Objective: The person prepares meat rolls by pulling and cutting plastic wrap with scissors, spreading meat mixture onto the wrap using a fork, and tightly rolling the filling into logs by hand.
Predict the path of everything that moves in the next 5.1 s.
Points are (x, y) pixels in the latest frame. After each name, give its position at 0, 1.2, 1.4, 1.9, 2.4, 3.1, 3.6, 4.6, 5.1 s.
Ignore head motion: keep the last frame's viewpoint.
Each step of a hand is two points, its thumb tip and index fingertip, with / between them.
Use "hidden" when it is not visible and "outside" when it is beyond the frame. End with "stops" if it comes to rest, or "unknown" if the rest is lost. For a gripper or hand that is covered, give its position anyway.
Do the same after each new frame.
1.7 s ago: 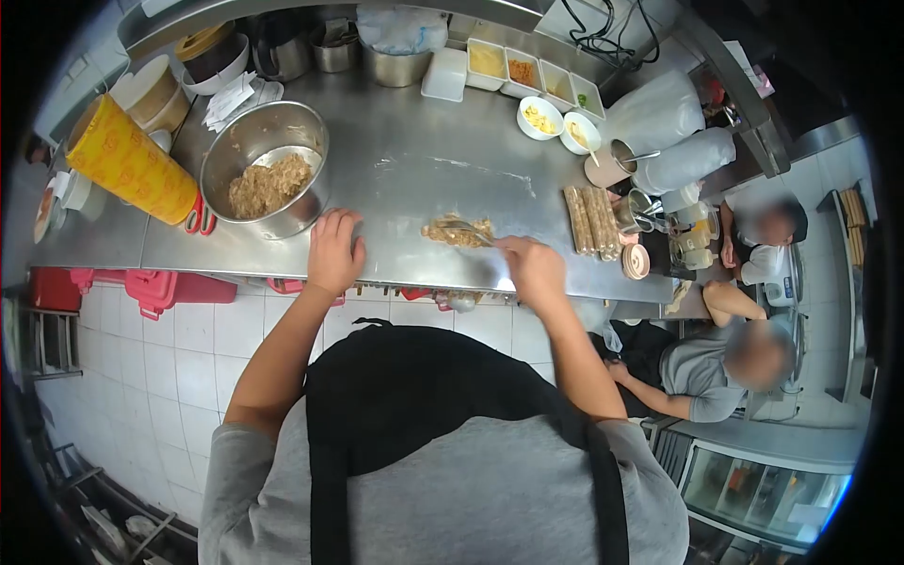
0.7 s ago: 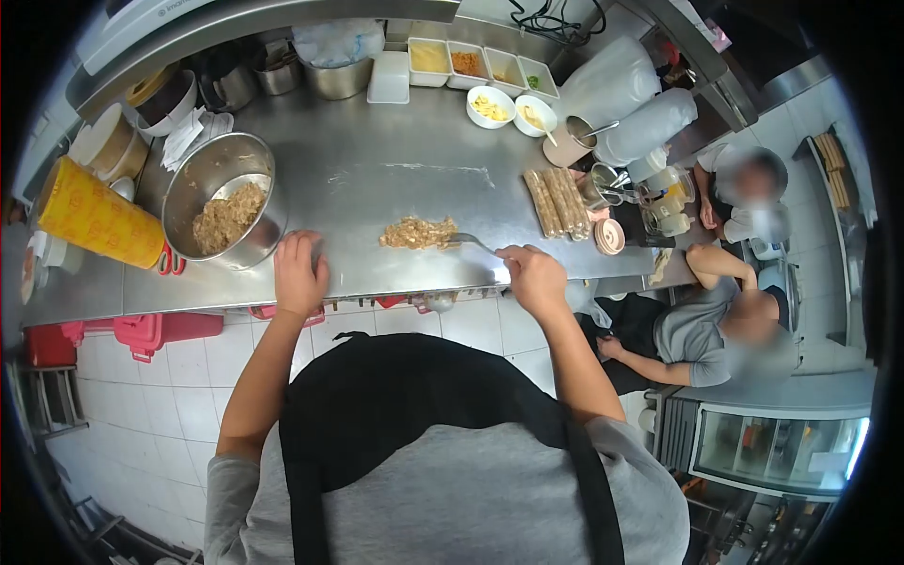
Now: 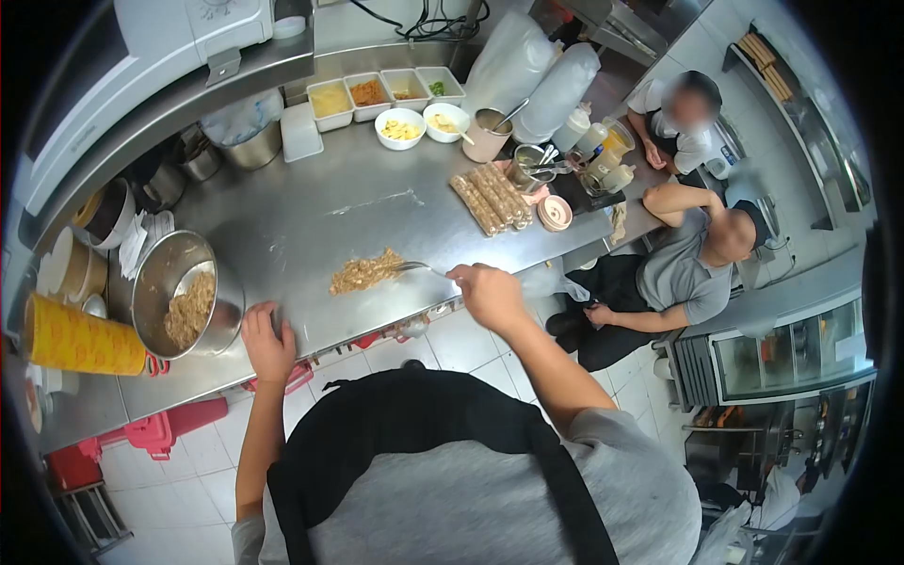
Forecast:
metal fork: (429, 268) (425, 250) (420, 248) (411, 261) (400, 250) (383, 267) (381, 262) (396, 265) (401, 289)
right hand: (460, 282)/(451, 278) (456, 260)/(448, 257) (450, 259)/(440, 256) (450, 271)/(441, 265) (430, 256)/(421, 252) (414, 278)/(404, 274) (411, 268)/(401, 267) (418, 277)/(412, 271) (427, 306)/(422, 300)

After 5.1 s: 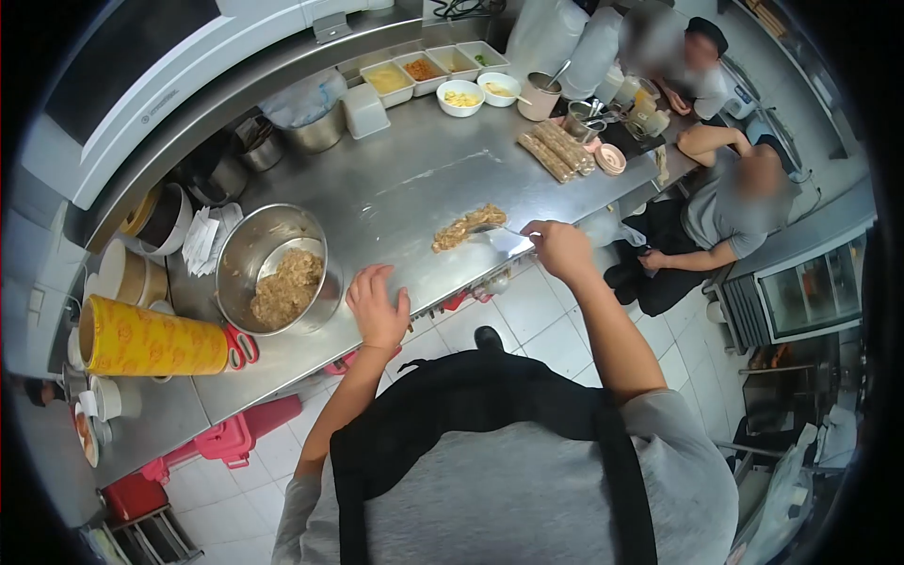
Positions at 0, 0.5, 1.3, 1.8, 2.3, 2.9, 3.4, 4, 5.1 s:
metal fork: (507, 230) (484, 232) (483, 229) (496, 224) (514, 211) (529, 207) (521, 205) (496, 207) (525, 235)
right hand: (533, 242)/(527, 238) (512, 241)/(503, 239) (514, 238)/(506, 234) (525, 234)/(516, 229) (549, 224)/(536, 217) (549, 213)/(539, 208) (550, 209)/(540, 206) (522, 209)/(512, 205) (541, 228)/(534, 225)

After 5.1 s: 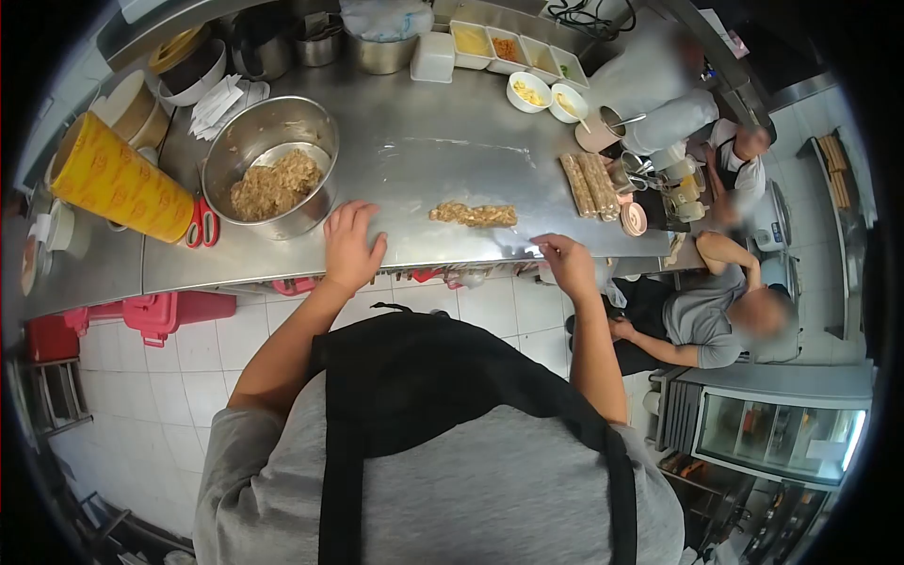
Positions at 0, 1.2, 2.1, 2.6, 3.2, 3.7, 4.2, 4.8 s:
metal fork: (525, 246) (492, 215) (473, 184) (295, 171) (319, 166) stops
meat roll in plastic wrap: (473, 215) (473, 215) (473, 215) (473, 215) (473, 215) (473, 214) (463, 200) (474, 197)
left hand: (381, 237)/(375, 209) (381, 240)/(376, 210) (377, 242)/(374, 214) (186, 560)/outside (496, 287)/(494, 264) (463, 248)/(469, 230) (413, 174)/(411, 172) (473, 206)/(477, 184)
right hand: (546, 247)/(540, 241) (516, 227)/(510, 222) (505, 208)/(494, 195) (312, 172)/(301, 163) (541, 262)/(531, 265) (556, 227)/(550, 235) (538, 174)/(524, 179) (487, 204)/(485, 183)

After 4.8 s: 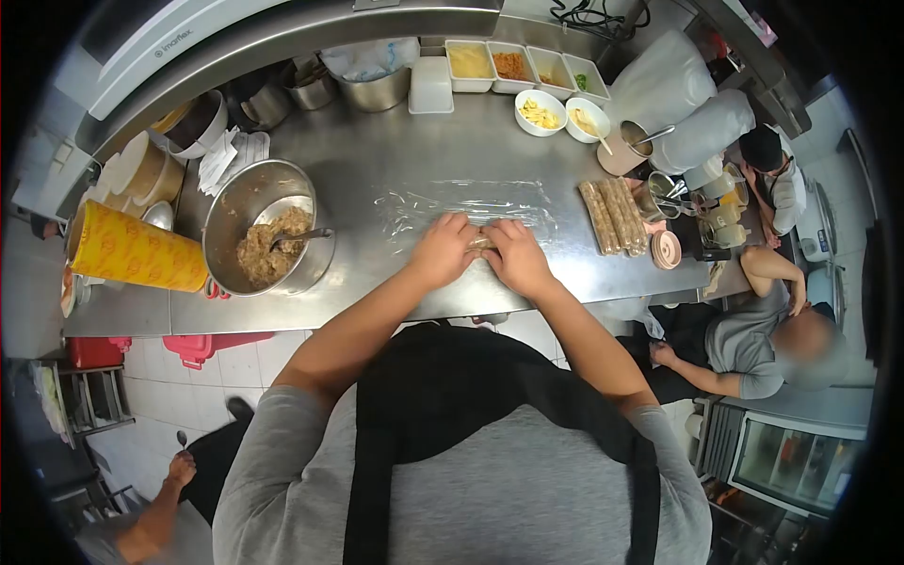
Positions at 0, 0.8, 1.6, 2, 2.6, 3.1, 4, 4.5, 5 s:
meat roll in plastic wrap: (480, 242) (476, 244) (480, 244) (478, 245) (474, 222) (466, 201) (467, 173) (489, 238) (493, 289)
left hand: (474, 256)/(477, 231) (456, 267)/(459, 240) (467, 261)/(468, 240) (470, 260)/(468, 241) (466, 237)/(471, 220) (461, 208)/(459, 196) (411, 178)/(412, 164) (432, 251)/(427, 243) (425, 291)/(429, 287)
right hand: (488, 254)/(485, 231) (501, 260)/(497, 237) (498, 256)/(493, 237) (495, 254)/(487, 236) (487, 230)/(478, 217) (482, 205)/(476, 192) (521, 169)/(519, 162) (552, 240)/(547, 229) (555, 291)/(552, 284)

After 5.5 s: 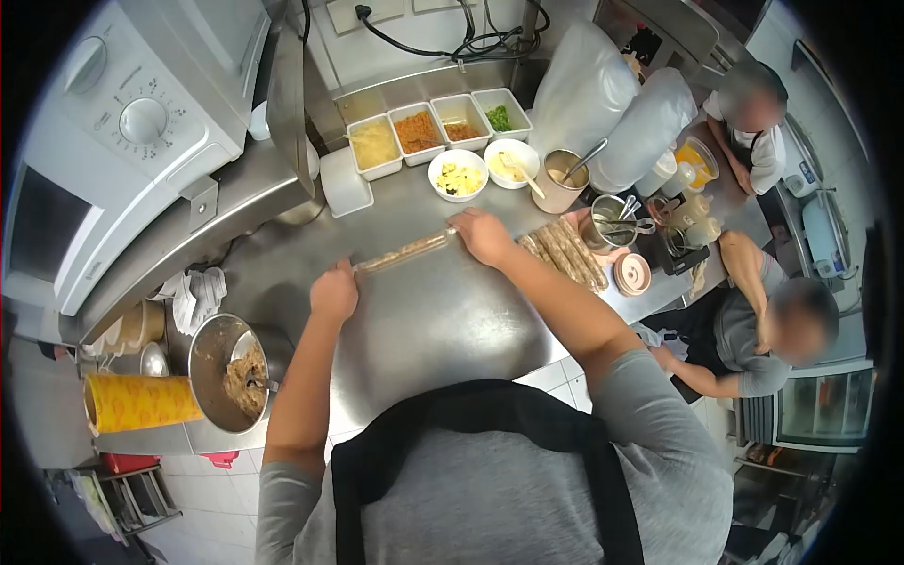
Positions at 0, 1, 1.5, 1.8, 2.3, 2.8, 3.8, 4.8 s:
meat roll in plastic wrap: (403, 253) (413, 279) (402, 251) (428, 322) (454, 388) (444, 381) (393, 243) (435, 373)
left hand: (351, 273)/(346, 274) (362, 302)/(361, 306) (355, 270)/(352, 270) (383, 353)/(377, 350) (400, 425)/(397, 415) (395, 395)/(390, 392) (355, 268)/(346, 268) (384, 393)/(383, 389)
right hand: (454, 231)/(454, 226) (462, 259)/(462, 257) (452, 241)/(450, 237) (477, 300)/(479, 296) (504, 377)/(501, 368) (494, 363)/(501, 357) (440, 227)/(437, 224) (488, 357)/(487, 356)

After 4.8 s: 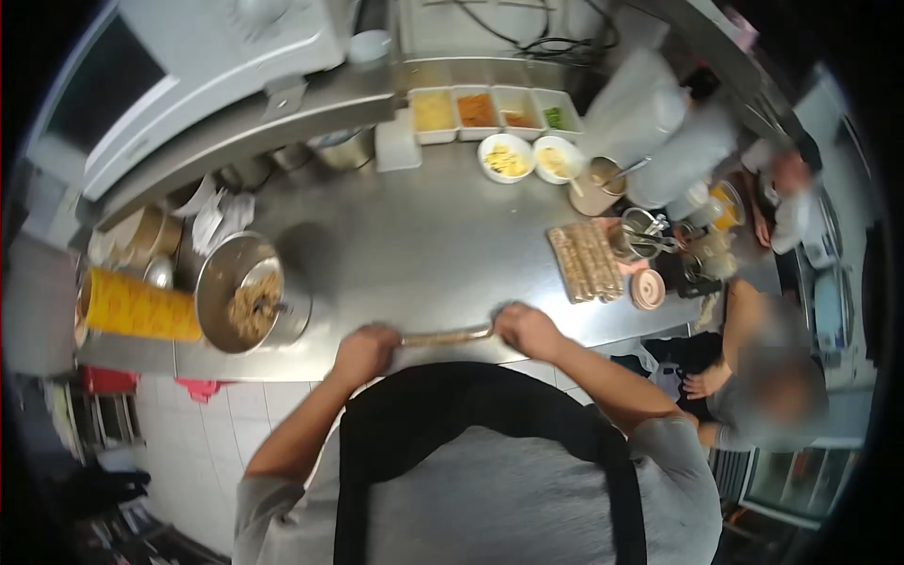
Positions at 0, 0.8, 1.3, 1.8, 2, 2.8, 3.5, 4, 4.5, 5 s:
meat roll in plastic wrap: (446, 336) (424, 200) (441, 347) (422, 225) (421, 224) (420, 229) (426, 225) (420, 221) (573, 264) (573, 269)
left hand: (391, 346)/(391, 342) (381, 206)/(378, 206) (391, 356)/(389, 354) (377, 233)/(376, 232) (384, 232)/(386, 231) (403, 230)/(404, 230) (409, 234)/(412, 226) (408, 231)/(412, 216) (567, 248)/(578, 247) (566, 257)/(573, 221)
right hand: (501, 333)/(501, 331) (466, 197)/(465, 194) (494, 336)/(493, 331) (463, 211)/(464, 212) (453, 210)/(455, 210) (446, 217)/(445, 219) (443, 210)/(447, 204) (443, 222)/(438, 215) (580, 284)/(586, 277) (588, 292)/(593, 278)

